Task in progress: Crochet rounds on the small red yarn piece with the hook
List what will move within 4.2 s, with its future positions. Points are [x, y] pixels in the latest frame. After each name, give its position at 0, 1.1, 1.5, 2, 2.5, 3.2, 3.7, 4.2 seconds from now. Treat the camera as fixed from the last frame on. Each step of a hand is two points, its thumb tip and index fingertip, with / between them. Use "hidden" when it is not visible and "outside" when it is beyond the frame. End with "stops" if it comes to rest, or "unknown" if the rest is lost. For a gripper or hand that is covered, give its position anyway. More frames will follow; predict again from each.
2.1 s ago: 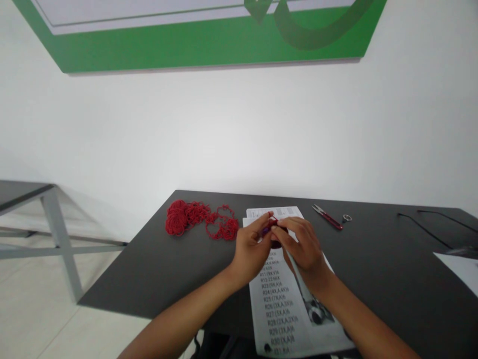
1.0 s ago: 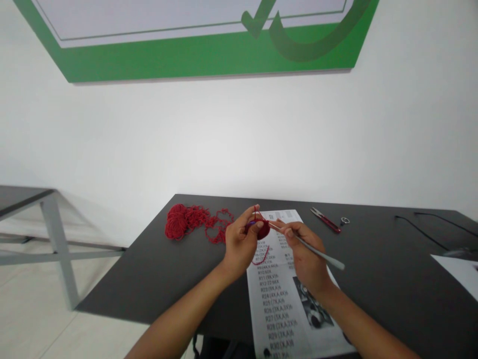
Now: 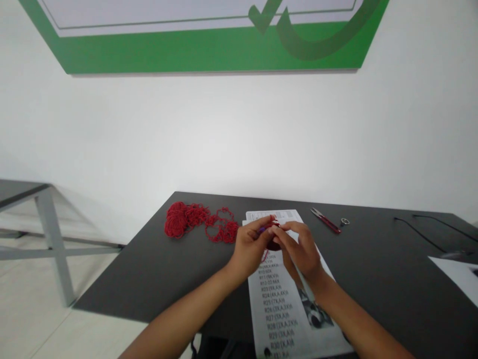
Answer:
crochet hook with grey handle: [294, 261] [309, 246] [309, 249] [305, 236] [306, 242] [308, 246] [298, 234] [308, 233]
small red crochet piece: [273, 236] [262, 235] [263, 236] [262, 235] [262, 236] [258, 236] [267, 241] [273, 239]
left hand: [277, 228]/[275, 217] [262, 224]/[266, 214] [266, 225]/[266, 214] [262, 223]/[264, 215] [262, 224]/[266, 216] [260, 227]/[264, 217] [270, 230]/[271, 221] [278, 232]/[275, 219]
right hand: [277, 240]/[269, 229] [294, 235]/[284, 240] [286, 237]/[279, 236] [294, 225]/[289, 233] [287, 233]/[282, 234] [286, 236]/[280, 238] [295, 224]/[292, 226] [291, 224]/[284, 222]

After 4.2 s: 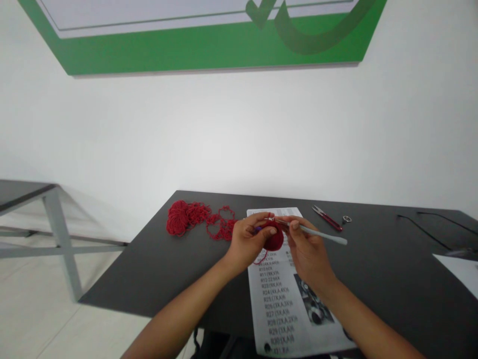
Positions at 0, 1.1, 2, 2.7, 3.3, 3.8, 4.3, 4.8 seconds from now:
crochet hook with grey handle: [308, 230] [317, 234] [301, 260] [302, 244] [302, 249] [308, 236] [307, 252] [308, 246]
small red crochet piece: [273, 236] [274, 239] [274, 237] [267, 230] [263, 227] [272, 234] [269, 237] [264, 236]
left hand: [278, 229]/[274, 217] [278, 230]/[274, 214] [279, 226]/[274, 216] [265, 221]/[266, 205] [260, 218]/[263, 205] [273, 228]/[273, 214] [274, 225]/[271, 214] [268, 227]/[267, 210]
right hand: [291, 221]/[283, 220] [290, 226]/[285, 228] [280, 241]/[275, 229] [276, 231]/[274, 232] [280, 230]/[272, 224] [284, 226]/[276, 227] [279, 236]/[273, 233] [285, 238]/[282, 237]

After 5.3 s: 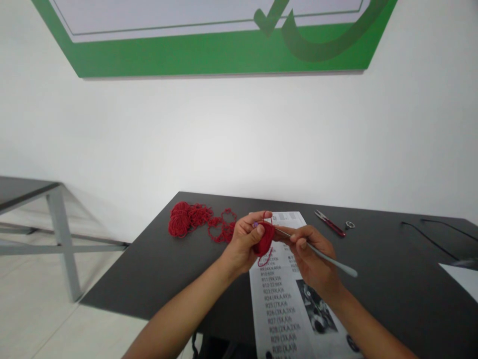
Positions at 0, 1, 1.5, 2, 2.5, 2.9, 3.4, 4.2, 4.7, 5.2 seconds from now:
crochet hook with grey handle: [313, 249] [318, 238] [326, 247] [294, 270] [311, 254] [301, 251] [309, 233] [311, 258] [314, 251] [313, 247]
small red crochet piece: [264, 238] [275, 241] [275, 242] [273, 235] [272, 237] [264, 227] [270, 233] [271, 243] [268, 240] [265, 239]
left hand: [265, 228]/[268, 216] [281, 234]/[277, 217] [281, 234]/[277, 217] [274, 233]/[277, 218] [278, 228]/[273, 217] [266, 221]/[266, 209] [271, 228]/[273, 214] [279, 232]/[276, 218] [275, 236]/[271, 214] [270, 233]/[269, 214]
right hand: [297, 240]/[288, 241] [294, 229]/[289, 229] [293, 236]/[289, 236] [279, 244]/[271, 238] [282, 237]/[277, 236] [279, 237]/[273, 232] [294, 225]/[286, 231] [283, 243]/[277, 242] [289, 242]/[282, 242] [296, 238]/[287, 240]

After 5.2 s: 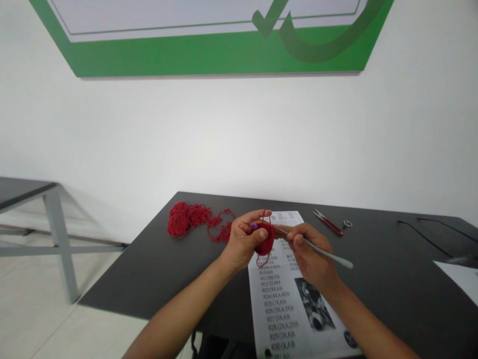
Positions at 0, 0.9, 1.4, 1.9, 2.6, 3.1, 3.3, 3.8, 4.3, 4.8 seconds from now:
crochet hook with grey handle: [311, 246] [307, 239] [310, 236] [316, 233] [316, 250] [305, 263] [296, 265] [296, 266] [302, 251] [303, 246]
small red crochet piece: [264, 238] [264, 238] [273, 241] [273, 242] [272, 240] [269, 236] [269, 236] [276, 236] [264, 226] [263, 228]
left hand: [268, 233]/[268, 214] [264, 230]/[269, 220] [281, 236]/[277, 220] [283, 235]/[277, 219] [282, 234]/[276, 218] [277, 232]/[276, 218] [275, 232]/[276, 217] [282, 233]/[280, 217] [266, 222]/[267, 209] [265, 220]/[266, 211]
right hand: [295, 237]/[286, 240] [297, 229]/[291, 237] [290, 228]/[284, 227] [292, 225]/[289, 227] [285, 237]/[282, 237] [279, 242]/[272, 241] [276, 243]/[269, 240] [280, 239]/[275, 232] [278, 235]/[276, 234] [281, 230]/[275, 229]

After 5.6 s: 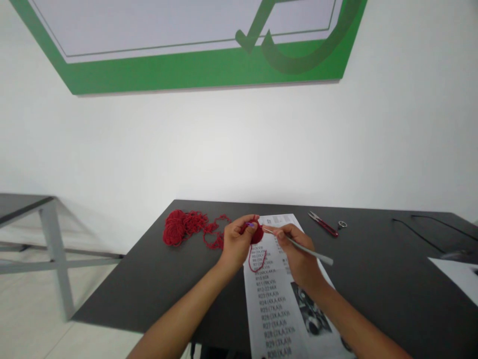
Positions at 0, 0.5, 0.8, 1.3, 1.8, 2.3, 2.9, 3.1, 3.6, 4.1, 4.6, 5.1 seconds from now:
crochet hook with grey handle: [297, 245] [299, 239] [301, 248] [299, 259] [296, 260] [297, 261] [298, 253] [297, 250] [300, 240] [308, 250] [306, 256] [286, 274]
small red crochet piece: [255, 232] [267, 243] [267, 242] [269, 244] [260, 245] [256, 242] [253, 242] [251, 240] [267, 246] [266, 247] [265, 246] [266, 242]
left hand: [257, 225]/[259, 218] [268, 239]/[269, 224] [270, 236]/[266, 220] [270, 238]/[269, 223] [266, 233]/[265, 225] [260, 231]/[259, 222] [253, 227]/[258, 225] [253, 227]/[257, 227] [272, 238]/[266, 225] [273, 238]/[267, 225] [272, 237]/[268, 225] [268, 243]/[271, 224]
right hand: [277, 232]/[271, 233] [281, 232]/[273, 233] [279, 237]/[270, 237] [277, 239]/[268, 236] [271, 247]/[269, 247] [275, 248]/[271, 248] [281, 245]/[275, 247] [283, 241]/[277, 244] [281, 232]/[275, 233] [281, 239]/[276, 240] [278, 244]/[273, 244] [268, 249]/[261, 242]

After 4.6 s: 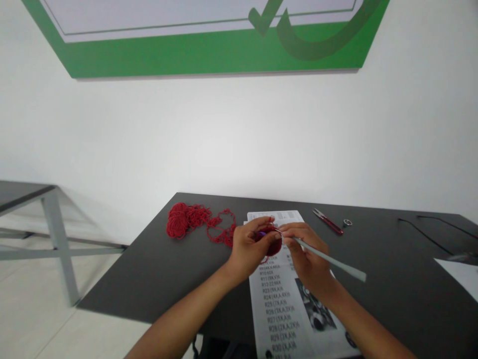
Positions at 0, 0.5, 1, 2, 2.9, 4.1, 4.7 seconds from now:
crochet hook with grey handle: [316, 252] [294, 269] [307, 260] [310, 233] [309, 256] [309, 243] [313, 236]
small red crochet piece: [272, 241] [272, 237] [270, 238] [267, 233] [268, 239] [259, 235] [274, 240]
left hand: [279, 233]/[275, 220] [274, 238]/[278, 220] [278, 230]/[273, 214] [268, 225]/[267, 213] [274, 228]/[273, 220] [259, 221]/[267, 223] [280, 234]/[276, 222]
right hand: [286, 239]/[281, 240] [275, 245]/[268, 237] [281, 241]/[273, 237] [291, 225]/[282, 229] [281, 239]/[275, 239] [297, 233]/[289, 239] [290, 228]/[287, 226]

